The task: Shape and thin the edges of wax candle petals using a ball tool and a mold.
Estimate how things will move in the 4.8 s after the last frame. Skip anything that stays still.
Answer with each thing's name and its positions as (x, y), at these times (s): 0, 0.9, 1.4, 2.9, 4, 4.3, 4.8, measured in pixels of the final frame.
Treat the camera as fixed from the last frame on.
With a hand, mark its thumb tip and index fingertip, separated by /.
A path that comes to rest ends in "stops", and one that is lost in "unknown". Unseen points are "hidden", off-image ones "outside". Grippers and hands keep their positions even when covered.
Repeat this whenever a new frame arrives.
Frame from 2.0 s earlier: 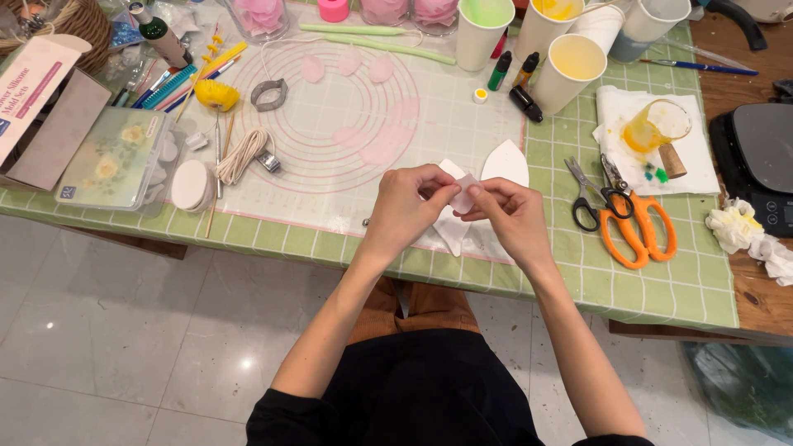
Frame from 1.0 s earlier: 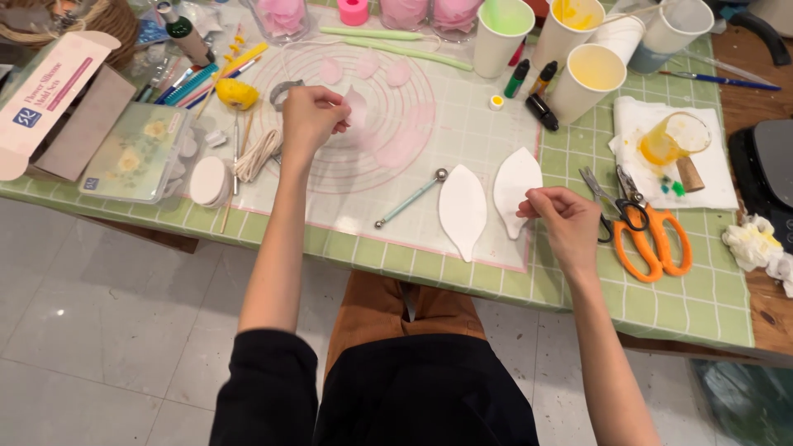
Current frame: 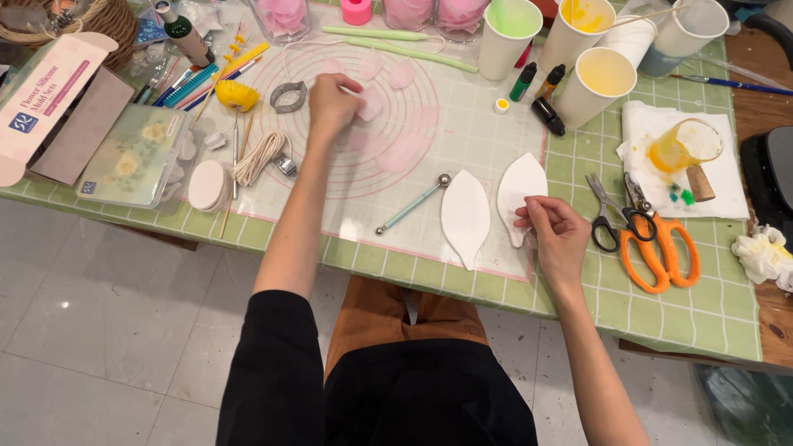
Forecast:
left hand: (363, 105)/(361, 93) (380, 141)/(387, 141) (373, 142)/(385, 141) (373, 141)/(384, 141) (383, 149)/(383, 143) stops

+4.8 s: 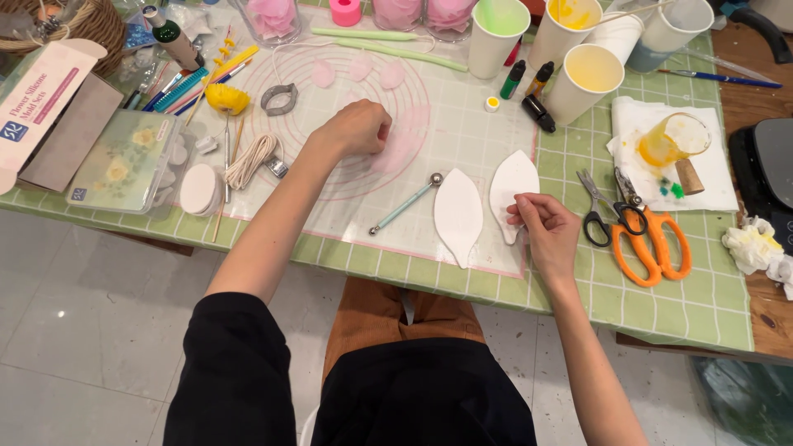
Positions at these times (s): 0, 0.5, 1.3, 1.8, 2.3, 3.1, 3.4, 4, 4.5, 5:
white leaf-shaped silicone mold half: (514, 190) (514, 190) (514, 190) (514, 190) (514, 190) (514, 190) (514, 190) (527, 188) (528, 201) (598, 227)
left hand: (373, 145)/(375, 142) (368, 141)/(377, 141) (454, 190)/(455, 189) (459, 208)/(459, 207) (460, 209)/(462, 207) (457, 204)/(448, 198) (439, 186)/(437, 181) (423, 205)/(420, 201) (456, 187)/(454, 185) (562, 199)/(564, 180)
right hand: (521, 200)/(516, 197) (521, 200)/(517, 197) (500, 217)/(497, 204) (483, 251)/(481, 241) (471, 259)/(468, 247) (469, 262)/(466, 249) (507, 222)/(521, 198) (562, 183)/(545, 173) (571, 202)/(523, 186) (653, 235)/(599, 200)

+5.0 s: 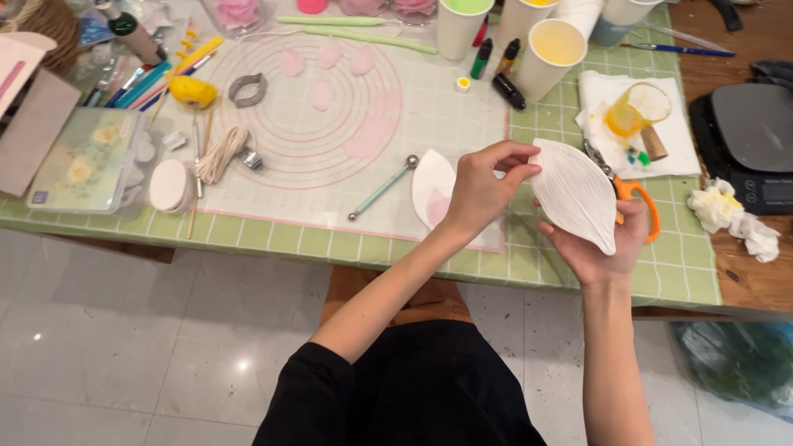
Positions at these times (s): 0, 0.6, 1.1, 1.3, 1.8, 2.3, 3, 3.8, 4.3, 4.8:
white leaf-shaped silicone mold half: (574, 193) (637, 207) (617, 208) (596, 202) (479, 189) (441, 183) (437, 186) (437, 190) (438, 180) (440, 181)
left hand: (539, 168)/(539, 150) (584, 184)/(574, 173) (578, 153)/(586, 140) (506, 144)/(515, 138) (395, 189)/(399, 169) (416, 190)/(419, 177) (416, 193)/(416, 180) (417, 207)/(412, 196) (452, 255)/(456, 218) (449, 237)/(448, 218)
right hand: (625, 197)/(573, 167) (695, 219)/(637, 176) (674, 217)/(618, 173) (642, 208)/(600, 172) (494, 192)/(493, 170) (436, 203)/(450, 172) (429, 214)/(450, 176) (471, 200)/(474, 179) (465, 222)/(457, 204) (455, 240)/(457, 216)

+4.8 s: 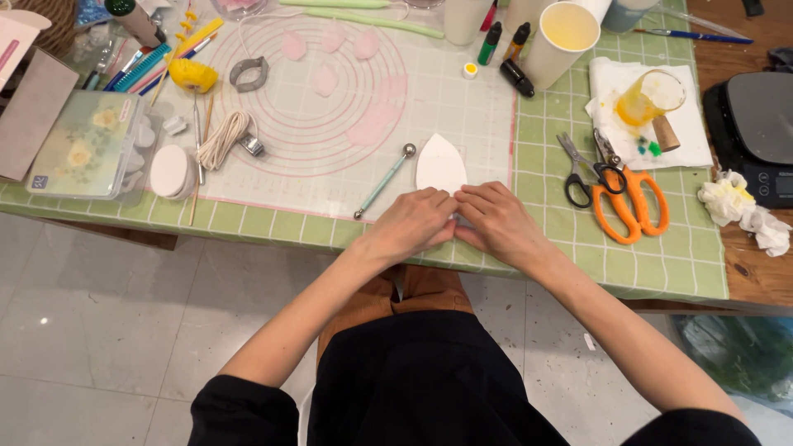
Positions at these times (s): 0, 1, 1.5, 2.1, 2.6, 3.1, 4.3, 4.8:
left hand: (450, 228)/(449, 208) (437, 201)/(442, 197) (434, 202)/(435, 198) (434, 204)/(433, 193) (423, 192)/(432, 188) (421, 188)/(427, 184) (434, 196)/(436, 180) (418, 184)/(428, 182)
right hand: (457, 231)/(459, 206) (461, 210)/(454, 195) (467, 207)/(458, 194) (466, 200)/(457, 189) (470, 198)/(458, 186) (465, 198)/(455, 182) (472, 191)/(457, 178) (458, 199)/(453, 176)

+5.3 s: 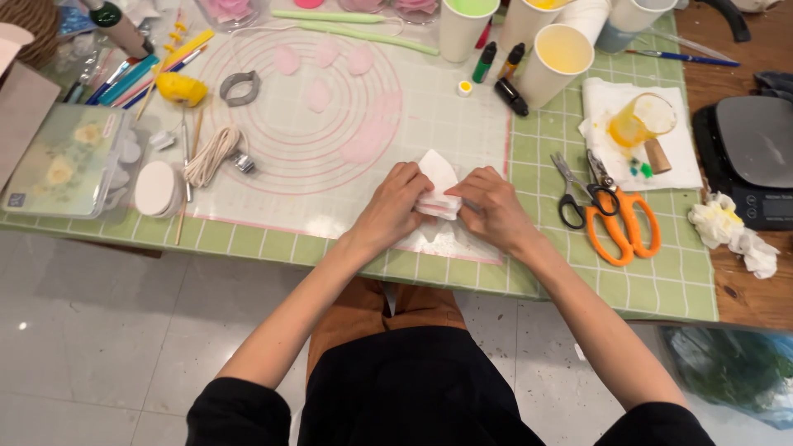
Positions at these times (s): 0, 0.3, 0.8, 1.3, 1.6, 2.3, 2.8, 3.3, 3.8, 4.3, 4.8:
white leaf-shaped silicone mold half: (439, 181) (436, 180) (436, 180) (438, 177) (438, 172) (436, 187) (433, 188) (444, 191) (448, 178) (516, 204) (497, 180)
white leaf-shaped silicone mold half: (436, 213) (439, 210) (437, 211) (443, 206) (443, 201) hidden hidden (443, 234) (442, 218) (432, 192) (430, 201)
left hand: (425, 213)/(426, 194) (415, 203)/(425, 196) (418, 206)/(424, 197) (421, 204)/(434, 190) (423, 201)/(441, 188) (446, 243)/(447, 197) (438, 219)/(439, 215) (441, 236)/(446, 221) (437, 181)/(434, 187) (514, 187)/(517, 174) (440, 225)/(437, 216)
right hand: (464, 208)/(448, 194) (464, 209)/(446, 194) (462, 212)/(443, 191) (464, 208)/(440, 190) (465, 204)/(442, 190) (467, 214)/(445, 199) (455, 226)/(449, 201) (471, 234)/(449, 230) (456, 236)/(439, 226) (454, 243)/(450, 231) (451, 241)/(442, 227)

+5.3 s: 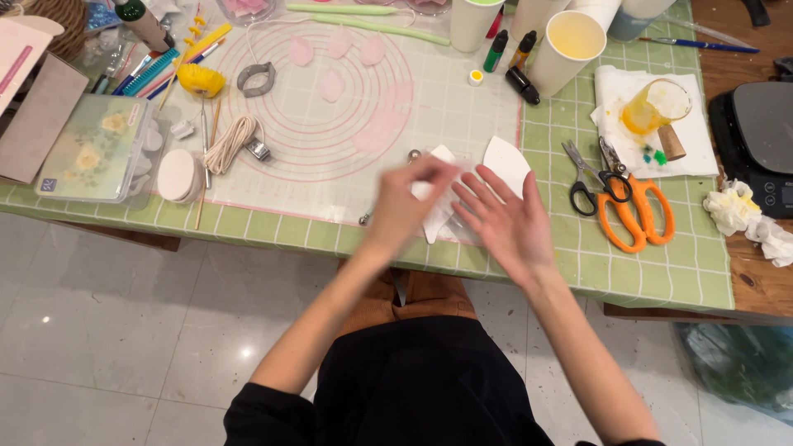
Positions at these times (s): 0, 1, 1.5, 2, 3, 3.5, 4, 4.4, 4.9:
pink wax petal: (456, 173) (480, 201) stops
teal ball tool with metal ends: (369, 214) (447, 213) (444, 202) (451, 206) (465, 219) (456, 199) (460, 223) (448, 222) (437, 198)
left hand: (450, 179)/(454, 171) (443, 219)/(432, 218) (437, 205)/(433, 210) (451, 215)/(436, 214) (449, 235)/(459, 219) (454, 204)/(452, 205) (458, 230)/(456, 227) (445, 224)/(441, 223) (432, 201)/(421, 214)
right hand: (533, 173)/(475, 169) (514, 163)/(461, 153) (512, 164)/(471, 171) (517, 164)/(465, 158) (532, 165)/(465, 156) (538, 166)/(468, 160) (542, 168)/(471, 154) (538, 167)/(471, 154) (524, 162)/(466, 158)

